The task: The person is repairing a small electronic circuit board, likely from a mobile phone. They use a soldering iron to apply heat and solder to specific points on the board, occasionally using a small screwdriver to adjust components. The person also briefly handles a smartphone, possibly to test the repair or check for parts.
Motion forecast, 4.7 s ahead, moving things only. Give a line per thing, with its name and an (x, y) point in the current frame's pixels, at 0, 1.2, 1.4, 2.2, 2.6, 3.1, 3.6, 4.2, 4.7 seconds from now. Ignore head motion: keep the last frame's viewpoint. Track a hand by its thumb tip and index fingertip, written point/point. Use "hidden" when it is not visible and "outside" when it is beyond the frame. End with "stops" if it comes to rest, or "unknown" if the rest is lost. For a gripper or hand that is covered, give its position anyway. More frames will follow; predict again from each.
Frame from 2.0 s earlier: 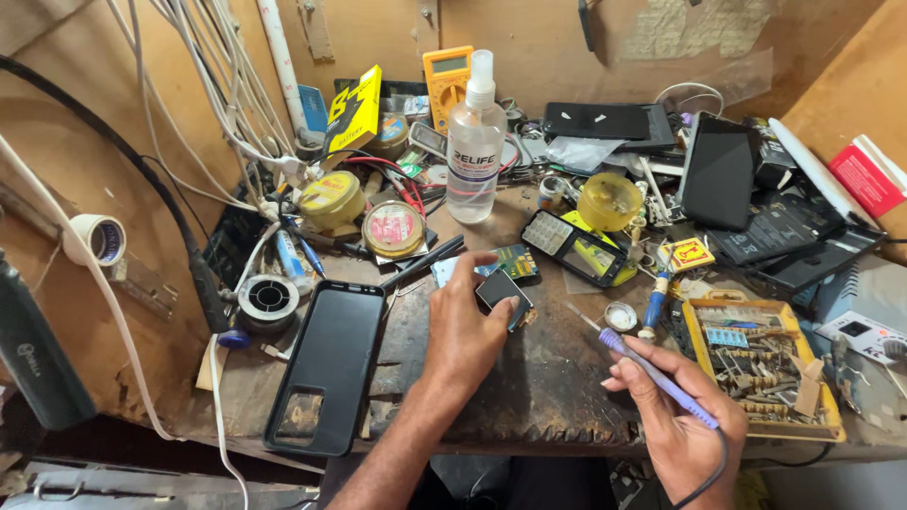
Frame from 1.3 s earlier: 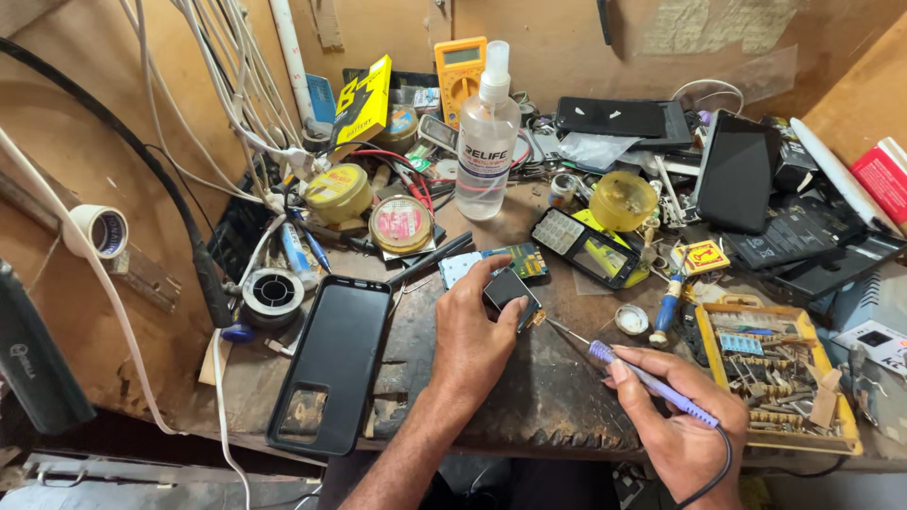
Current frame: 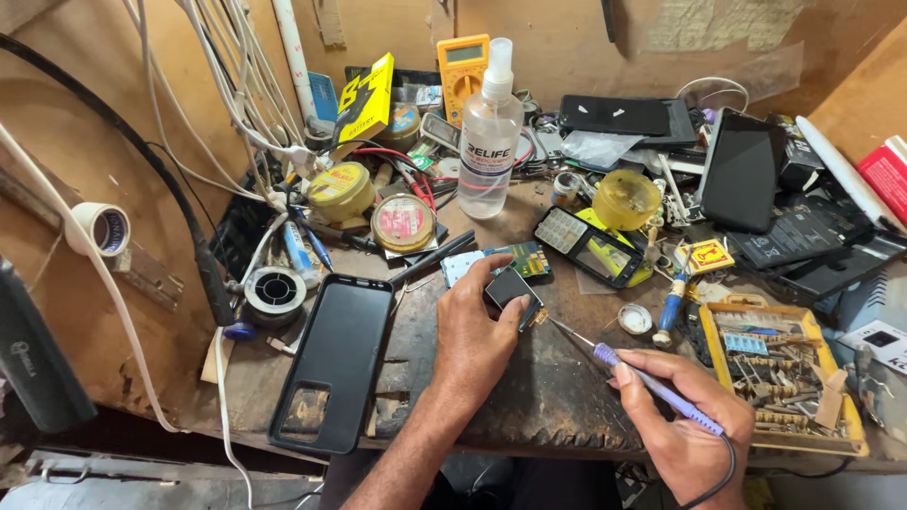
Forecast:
purple soldering iron: (642, 378) (653, 373) (659, 366) (626, 279) (557, 247) (568, 252) (584, 249) (579, 252) (634, 273)
small LCD screen with white back: (513, 296) (510, 292) (487, 301) (465, 317) (478, 314) (459, 323) (451, 297) (458, 291) (485, 247)
phone circuit board with white keypad: (499, 264) (499, 264) (499, 264) (499, 264) (491, 267) (498, 279) (502, 284) stops
left hand: (527, 299)/(509, 258) (522, 298)/(504, 253) (501, 296)/(479, 257) (450, 294)/(474, 298) (461, 309)/(481, 304) (473, 325)/(468, 291) (472, 302)/(465, 277) (477, 295)/(462, 276) (479, 240)/(473, 234)
right hand: (624, 373)/(627, 351) (636, 370)/(640, 347) (641, 360)/(645, 336) (587, 305)/(578, 263) (525, 280)/(517, 238) (520, 303)/(528, 260) (517, 314)/(545, 277) (515, 312)/(538, 268) (562, 292)/(583, 282)

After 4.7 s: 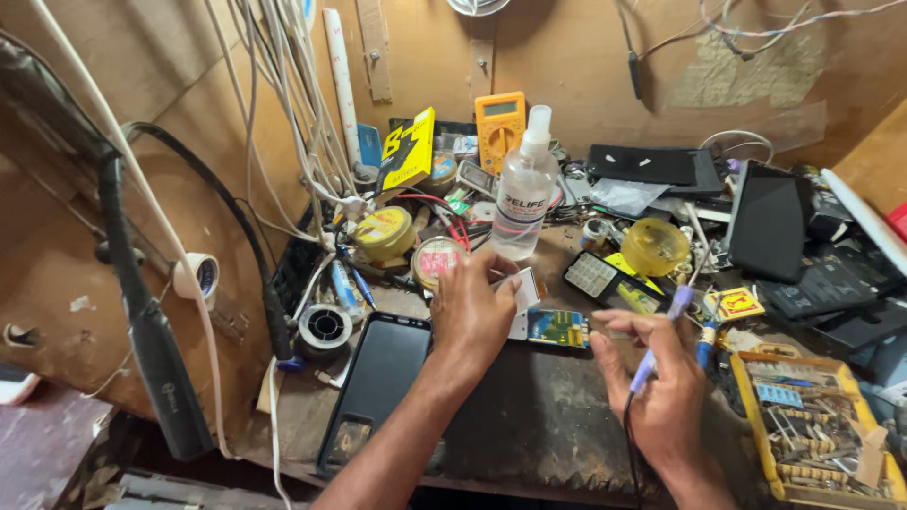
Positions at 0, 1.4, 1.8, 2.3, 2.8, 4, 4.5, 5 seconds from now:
purple soldering iron: (667, 323) (667, 362) (661, 376) (640, 377) (635, 379) (633, 375) (629, 374) (625, 373)
left hand: (514, 283)/(507, 277) (516, 350)/(520, 300) (527, 357)/(516, 303) (529, 347)/(514, 301) stops
right hand: (596, 338)/(617, 330) (693, 354)/(658, 317) (640, 370)/(634, 344) (618, 372)/(615, 354) (614, 377)/(610, 357) stops

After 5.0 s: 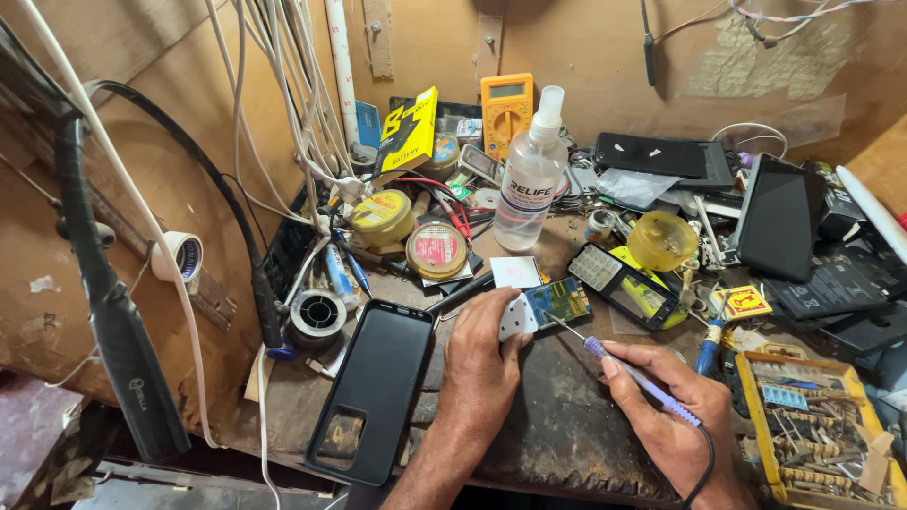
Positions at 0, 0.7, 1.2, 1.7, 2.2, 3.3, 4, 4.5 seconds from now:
purple soldering iron: (626, 370) (625, 369) (624, 370) (624, 370) (621, 370) (620, 371) (630, 370) (675, 371)
right hand: (611, 370)/(610, 345) (610, 371)/(610, 346) (609, 369)/(609, 344) (607, 369)/(608, 343) (606, 372)/(607, 344) (604, 371)/(607, 344) (611, 367)/(614, 341) (656, 366)/(660, 342)

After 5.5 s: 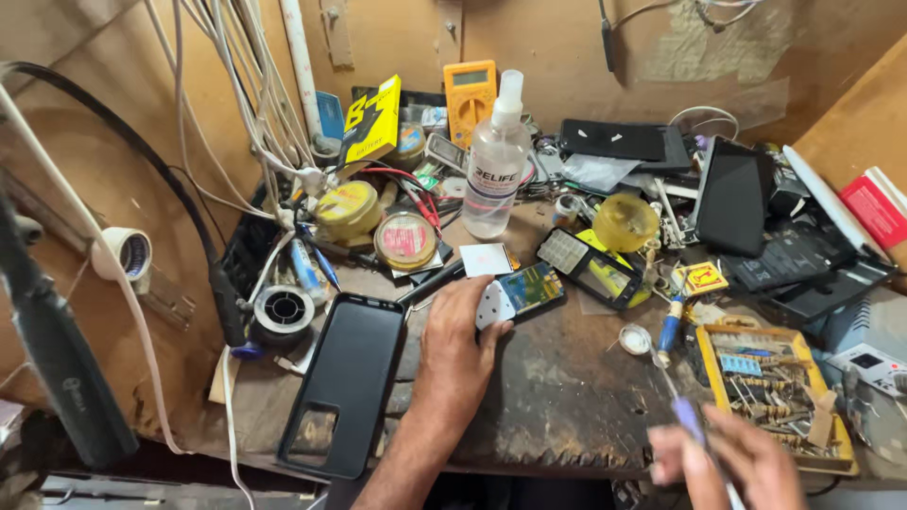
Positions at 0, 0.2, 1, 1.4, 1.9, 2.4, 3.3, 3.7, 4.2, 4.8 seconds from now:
purple soldering iron: (700, 439) (656, 357) (603, 332) stops
left hand: (502, 329)/(486, 281) (492, 321)/(488, 270) (485, 319)/(480, 265) stops
right hand: (670, 430)/(668, 407) (631, 354)/(629, 325) (587, 332)/(582, 315) (584, 333)/(580, 316) (583, 333)/(579, 314) (586, 335)/(583, 318) stops

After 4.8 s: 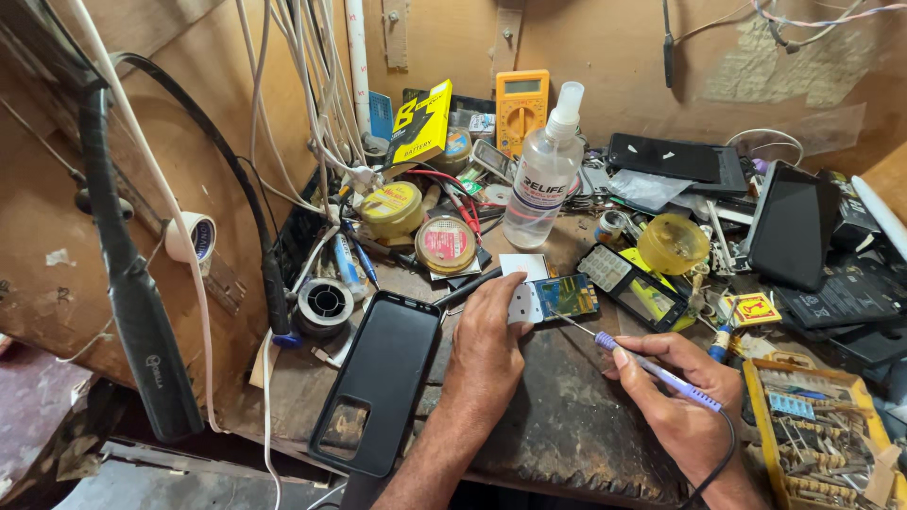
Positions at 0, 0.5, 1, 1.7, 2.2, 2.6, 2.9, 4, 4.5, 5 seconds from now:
purple soldering iron: (641, 361) (641, 361) (641, 360) (641, 357) (638, 358) (638, 359) (641, 361) (668, 353) (703, 364) (743, 390)
left hand: (520, 329)/(519, 276) (522, 329)/(519, 277) (520, 330)/(519, 277) (521, 329)/(519, 276) (521, 328)/(519, 276) (519, 330)/(519, 275) (521, 331)/(520, 276) (522, 376)/(502, 333) unknown
right hand: (621, 360)/(620, 343) (621, 357)/(619, 341) (622, 358)/(620, 342) (623, 356)/(620, 338) (622, 356)/(620, 338) (621, 357)/(619, 341) (622, 358)/(621, 341) (645, 341)/(648, 324) (682, 343)/(689, 336) (719, 368)/(726, 356)

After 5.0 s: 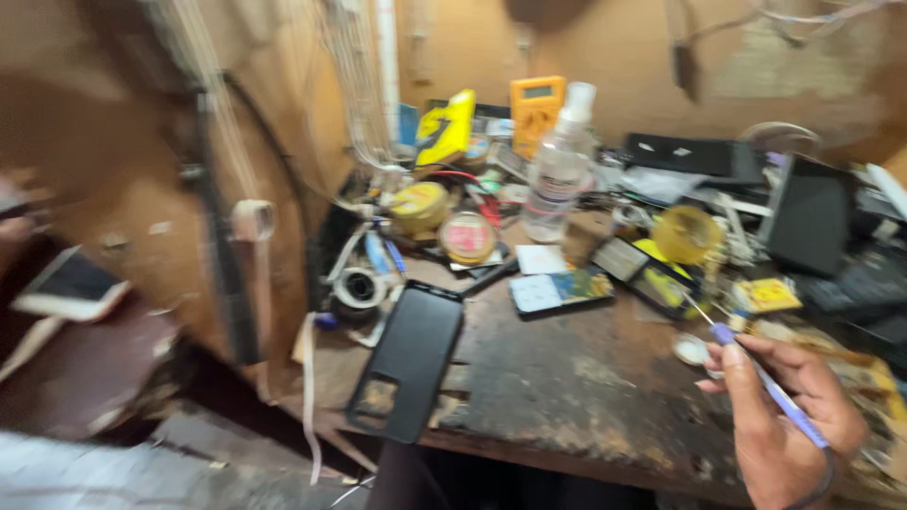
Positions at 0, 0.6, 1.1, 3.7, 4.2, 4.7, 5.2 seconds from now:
purple soldering iron: (760, 373) outside outside hidden hidden hidden hidden
smartphone with lit call screen: hidden hidden hidden (534, 363) (534, 362) (534, 347) (534, 341)
right hand: (735, 352)/(742, 340) outside outside unknown

